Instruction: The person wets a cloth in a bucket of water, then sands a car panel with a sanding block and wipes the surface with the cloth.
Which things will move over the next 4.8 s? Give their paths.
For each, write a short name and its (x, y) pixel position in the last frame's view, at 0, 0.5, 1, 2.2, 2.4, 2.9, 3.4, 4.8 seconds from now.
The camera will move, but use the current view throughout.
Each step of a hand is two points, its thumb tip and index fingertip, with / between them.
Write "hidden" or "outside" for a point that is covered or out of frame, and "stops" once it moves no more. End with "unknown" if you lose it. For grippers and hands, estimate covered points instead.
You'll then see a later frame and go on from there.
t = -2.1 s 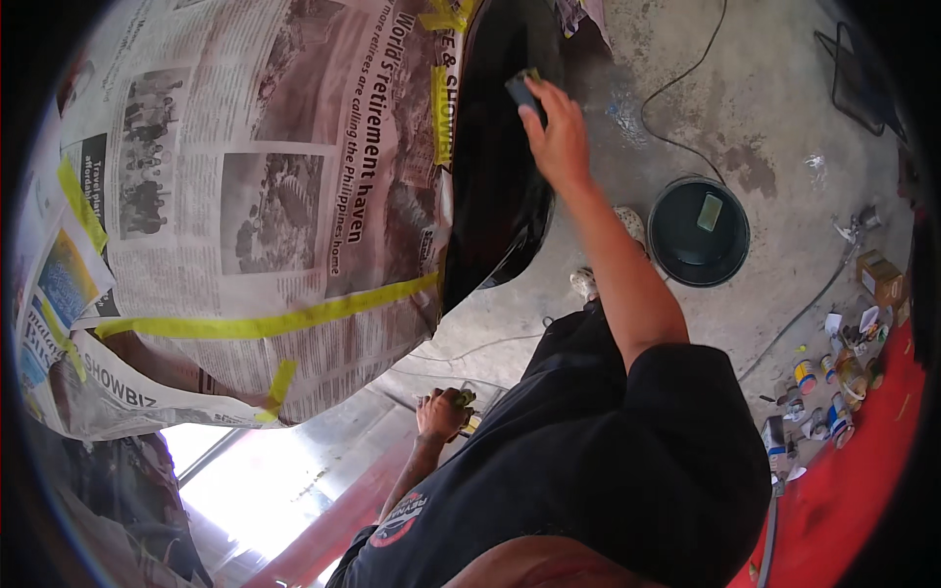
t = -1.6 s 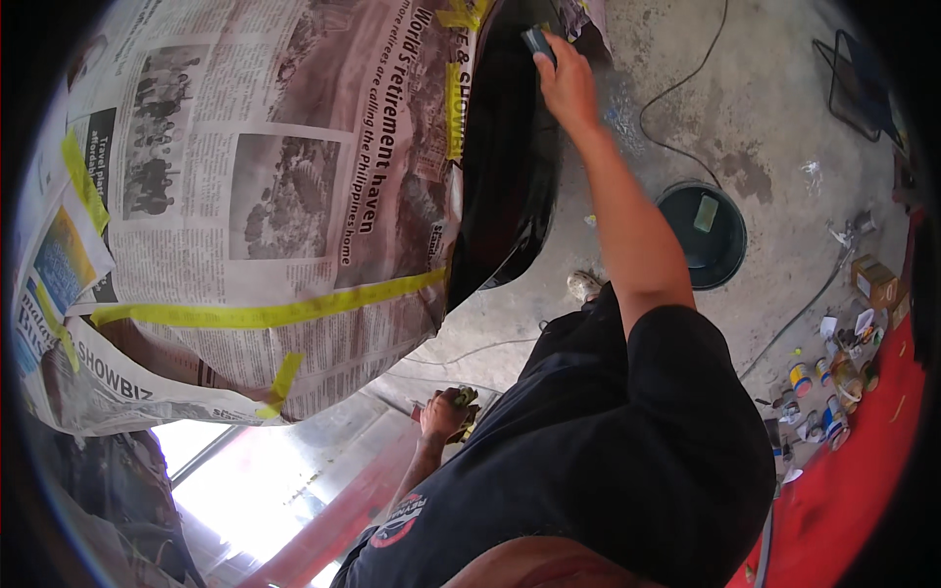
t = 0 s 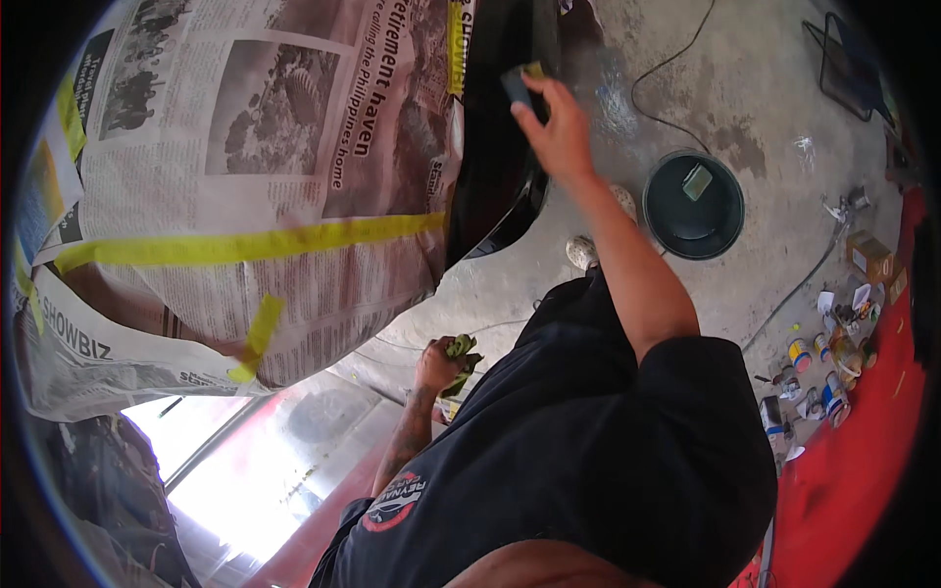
sanding block wrapped in gray sandpaper: (525, 93) (518, 150) (498, 234) (508, 232) (508, 227) (514, 194) (517, 181) (527, 93)
right hand: (519, 104)/(530, 80) (508, 169)/(520, 141) (486, 240)/(502, 212) (496, 228)/(512, 202) (496, 230)/(511, 203) (506, 202)/(517, 174) (511, 188)/(522, 159) (520, 97)/(532, 73)

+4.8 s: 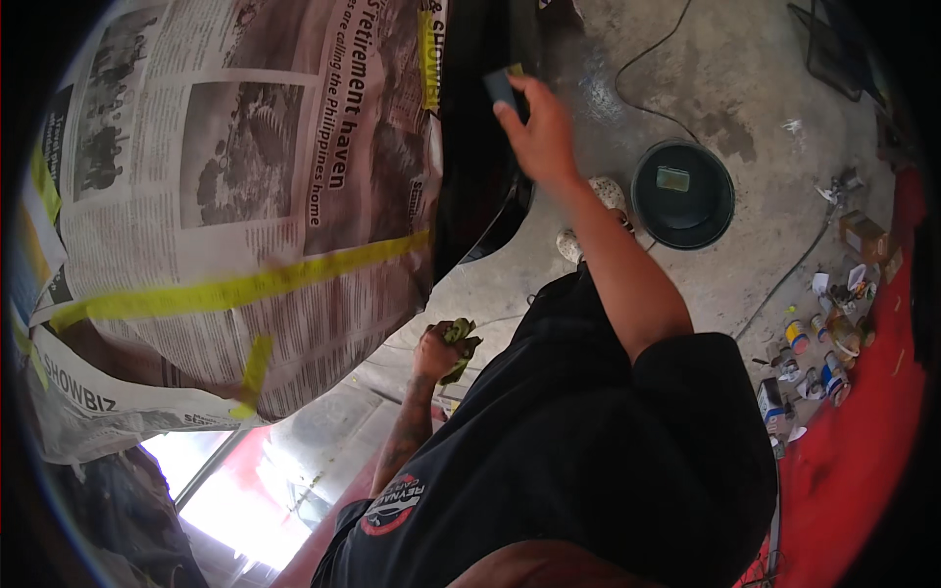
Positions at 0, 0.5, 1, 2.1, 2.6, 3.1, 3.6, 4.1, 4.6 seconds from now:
sanding block wrapped in gray sandpaper: (507, 96) (507, 77) (504, 58) (517, 7) (510, 29) (512, 22) (512, 12) (511, 24) (511, 4)
crumpled green cloth: hidden (459, 342) (463, 340) (464, 342) (468, 341) (477, 323) (476, 331) (481, 322) (476, 340)
right hand: (500, 100)/(511, 74) (506, 81)/(512, 54) (504, 57)/(509, 31) (513, 17)/outside (510, 31)/(515, 5) (507, 23)/(516, 4) (506, 19)/(516, 1) (505, 18)/(514, 1) (505, 9)/outside

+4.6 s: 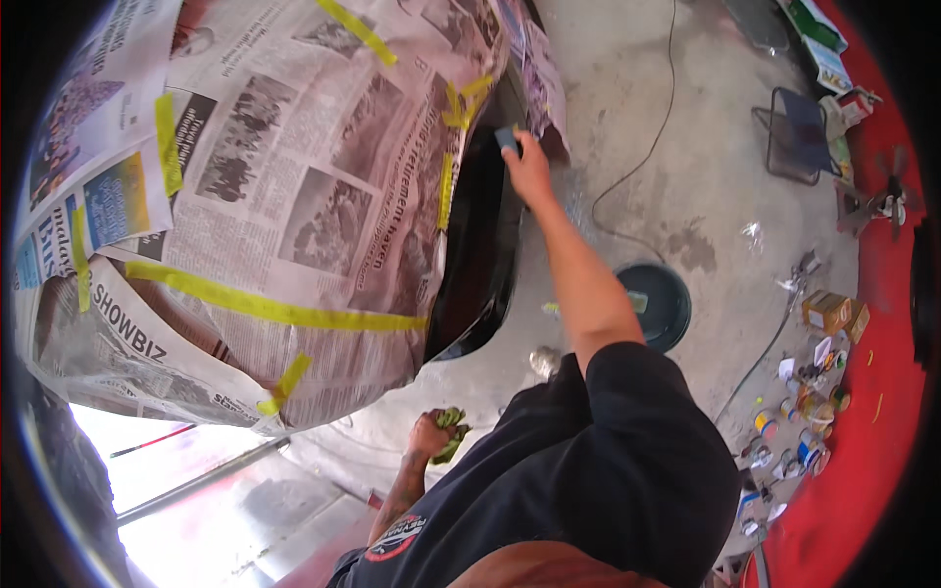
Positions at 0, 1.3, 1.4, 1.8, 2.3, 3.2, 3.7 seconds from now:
sanding block wrapped in gray sandpaper: (509, 144) (498, 188) (493, 204) (501, 171) (501, 192) (511, 149) (501, 165)
right hand: (503, 149)/(512, 133) (495, 192)/(501, 170) (493, 208)/(497, 184) (501, 173)/(507, 150) (499, 198)/(506, 177) (502, 156)/(512, 139) (500, 171)/(506, 151)

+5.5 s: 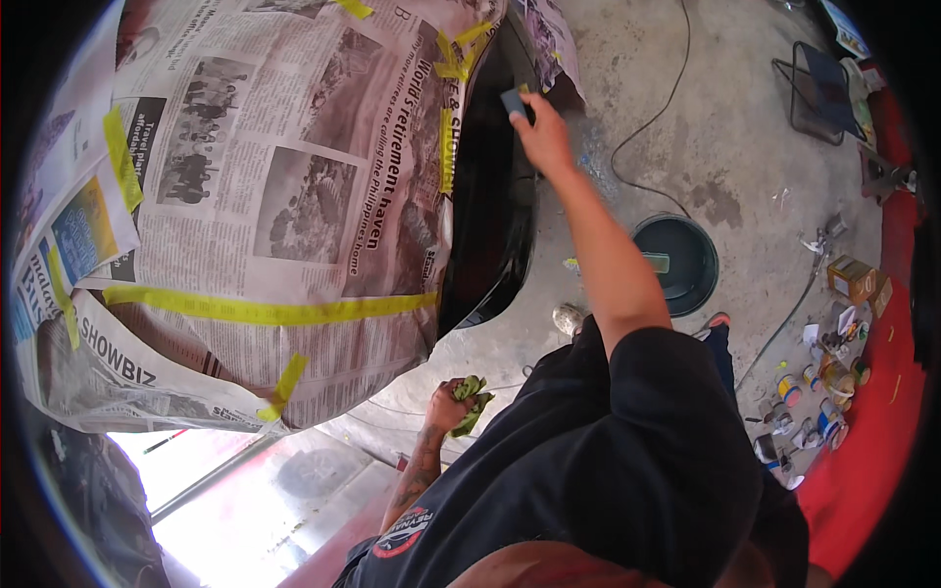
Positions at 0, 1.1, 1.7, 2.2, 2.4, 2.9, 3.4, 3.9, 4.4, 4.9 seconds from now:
sanding block wrapped in gray sandpaper: (516, 106) (515, 180) (488, 314) (480, 333) (486, 324) (519, 292) (495, 310) (500, 276) (509, 230) (495, 278)
crumpled green cloth: (469, 400) (466, 401) (457, 410) (457, 416) (457, 413) (458, 408) stops
left hand: (473, 394)/(467, 377) (469, 397)/(463, 380) (460, 404)/(454, 389) (460, 409)/(455, 395) (460, 407)/(455, 392) (461, 402)/(457, 387) (463, 404)/(459, 388) (463, 402)/(458, 386) (461, 399)/(456, 382) (459, 395)/(455, 380)
right hand: (513, 116)/(519, 98) (507, 184)/(517, 162) (478, 299)/(494, 279) (471, 311)/(488, 293) (475, 308)/(494, 290) (509, 281)/(522, 261) (491, 311)/(497, 286) (494, 286)/(504, 261) (502, 240)/(512, 216) (489, 285)/(497, 260)

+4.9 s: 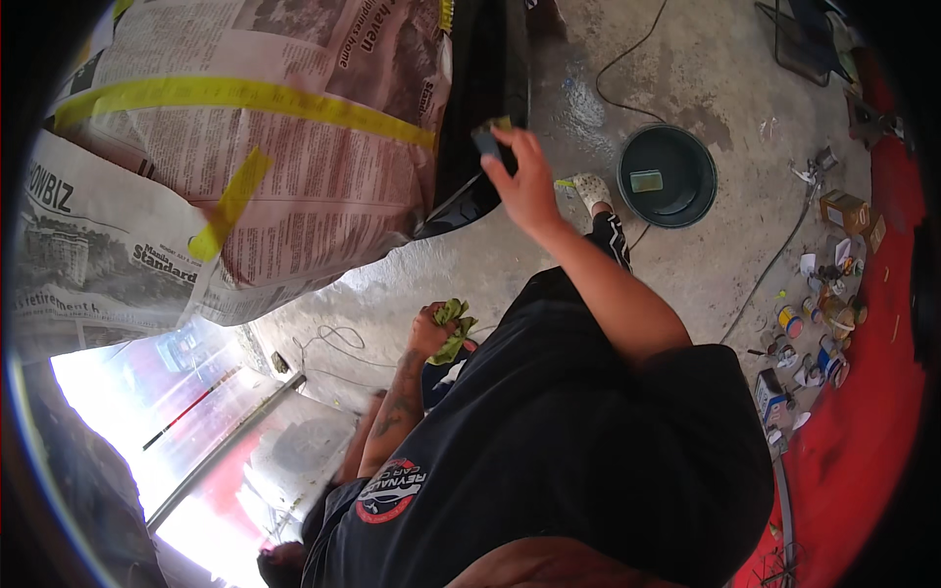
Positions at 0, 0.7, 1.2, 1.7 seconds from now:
sanding block wrapped in gray sandpaper: (494, 150) (485, 177) (492, 119) (500, 108)
right hand: (487, 157)/(496, 130) (474, 174)/(486, 145) (482, 127)/(492, 102) (492, 119)/(501, 97)

